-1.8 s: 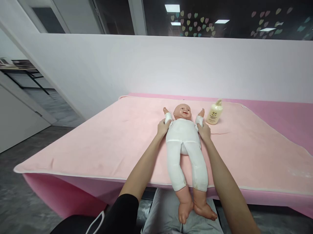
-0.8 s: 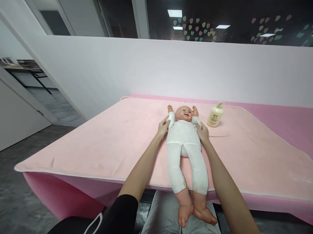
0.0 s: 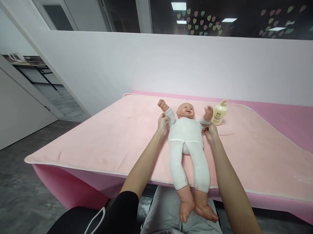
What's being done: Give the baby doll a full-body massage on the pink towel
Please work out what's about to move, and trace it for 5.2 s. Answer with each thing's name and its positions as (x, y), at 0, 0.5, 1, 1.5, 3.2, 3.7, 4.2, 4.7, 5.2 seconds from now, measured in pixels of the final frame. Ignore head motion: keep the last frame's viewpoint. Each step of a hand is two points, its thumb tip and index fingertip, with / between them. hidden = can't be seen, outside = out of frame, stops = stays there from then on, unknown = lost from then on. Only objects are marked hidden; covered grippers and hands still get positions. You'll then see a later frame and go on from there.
left hand: (169, 119)/(169, 113) (176, 126)/(175, 120) (171, 119)/(173, 119) (169, 124)/(169, 119) (175, 122)/(174, 115) (173, 121)/(170, 114) (175, 122)/(173, 119) (174, 120)/(171, 114) (173, 123)/(171, 122)
right hand: (203, 122)/(204, 122) (205, 123)/(203, 121) (199, 121)/(201, 127) (204, 124)/(204, 124) (202, 123)/(202, 122) (200, 124)/(200, 126) (203, 123)/(203, 121) (199, 124)/(202, 128) (203, 125)/(203, 123)

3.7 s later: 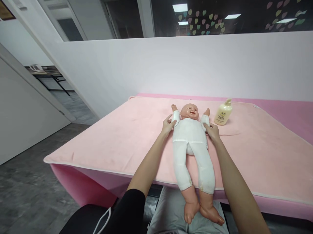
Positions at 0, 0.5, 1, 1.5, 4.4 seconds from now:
left hand: (177, 122)/(173, 115) (178, 123)/(176, 120) (177, 120)/(174, 115) (177, 123)/(174, 123) (148, 121)/(143, 117)
right hand: (204, 125)/(204, 127) (207, 123)/(207, 121) (203, 124)/(206, 129) (207, 125)/(207, 123) (232, 129)/(243, 126)

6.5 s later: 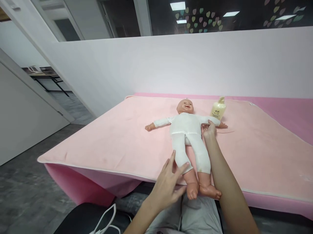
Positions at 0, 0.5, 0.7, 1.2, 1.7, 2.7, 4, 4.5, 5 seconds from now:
left hand: (184, 186)/(187, 164) (182, 182)/(182, 182) (164, 173)/(160, 167) (172, 135)/(167, 125) (167, 149)/(162, 136) (165, 176)/(161, 157) unknown
right hand: (207, 119)/(209, 123) (212, 117)/(211, 122) (210, 117)/(210, 122) (198, 123)/(194, 116) (201, 122)/(202, 117) (210, 122)/(213, 120) (201, 123)/(198, 115) (199, 121)/(198, 115) (204, 118)/(204, 117)

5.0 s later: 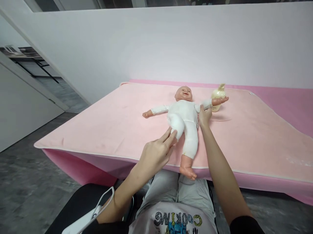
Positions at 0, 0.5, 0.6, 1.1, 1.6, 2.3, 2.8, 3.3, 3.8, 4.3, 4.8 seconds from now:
left hand: (171, 142)/(175, 128) (174, 133)/(174, 119) (171, 145)/(172, 130) (172, 126)/(174, 114) (171, 143)/(173, 130) (163, 159)/(161, 141) (165, 114)/(165, 113) (161, 106)/(161, 106) (162, 105)/(162, 105) (162, 100)/(161, 100) (173, 110)/(177, 101)
right hand: (202, 106)/(202, 106) (200, 108)/(200, 105) (204, 107)/(204, 106) (196, 113)/(193, 104) (203, 108)/(203, 106) (206, 110)/(207, 109) (216, 114)/(219, 111) (219, 111)/(225, 106) (198, 141)/(197, 146) (189, 165)/(199, 155) (190, 123)/(191, 117)

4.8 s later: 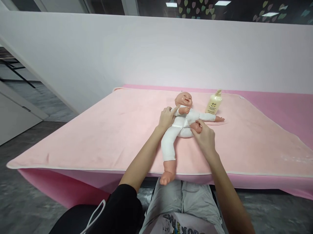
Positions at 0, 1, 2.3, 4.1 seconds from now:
left hand: (174, 115)/(178, 106) (174, 114)/(177, 105) (175, 113)/(175, 103) (172, 110)/(169, 101)
right hand: (194, 128)/(194, 122) (186, 132)/(186, 125) (190, 126)/(190, 121) (194, 136)/(194, 129)

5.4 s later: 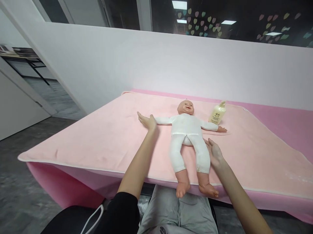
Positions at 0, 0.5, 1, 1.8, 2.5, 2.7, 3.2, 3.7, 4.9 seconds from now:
left hand: (152, 116)/(140, 110) (185, 124)/(183, 117) (185, 124)/(182, 117) (153, 120)/(153, 121) (157, 119)/(156, 123) (158, 118)/(158, 124) (150, 114)/(151, 116) (150, 116)/(148, 114) (146, 114)/(154, 116)
right hand: (206, 139)/(200, 137) (199, 126)/(197, 126) (198, 120)/(198, 124) (226, 126)/(225, 127) (224, 127)/(222, 127) (223, 127)/(221, 129) (222, 127)/(222, 130) (224, 125)/(223, 130) (228, 126)/(223, 129)

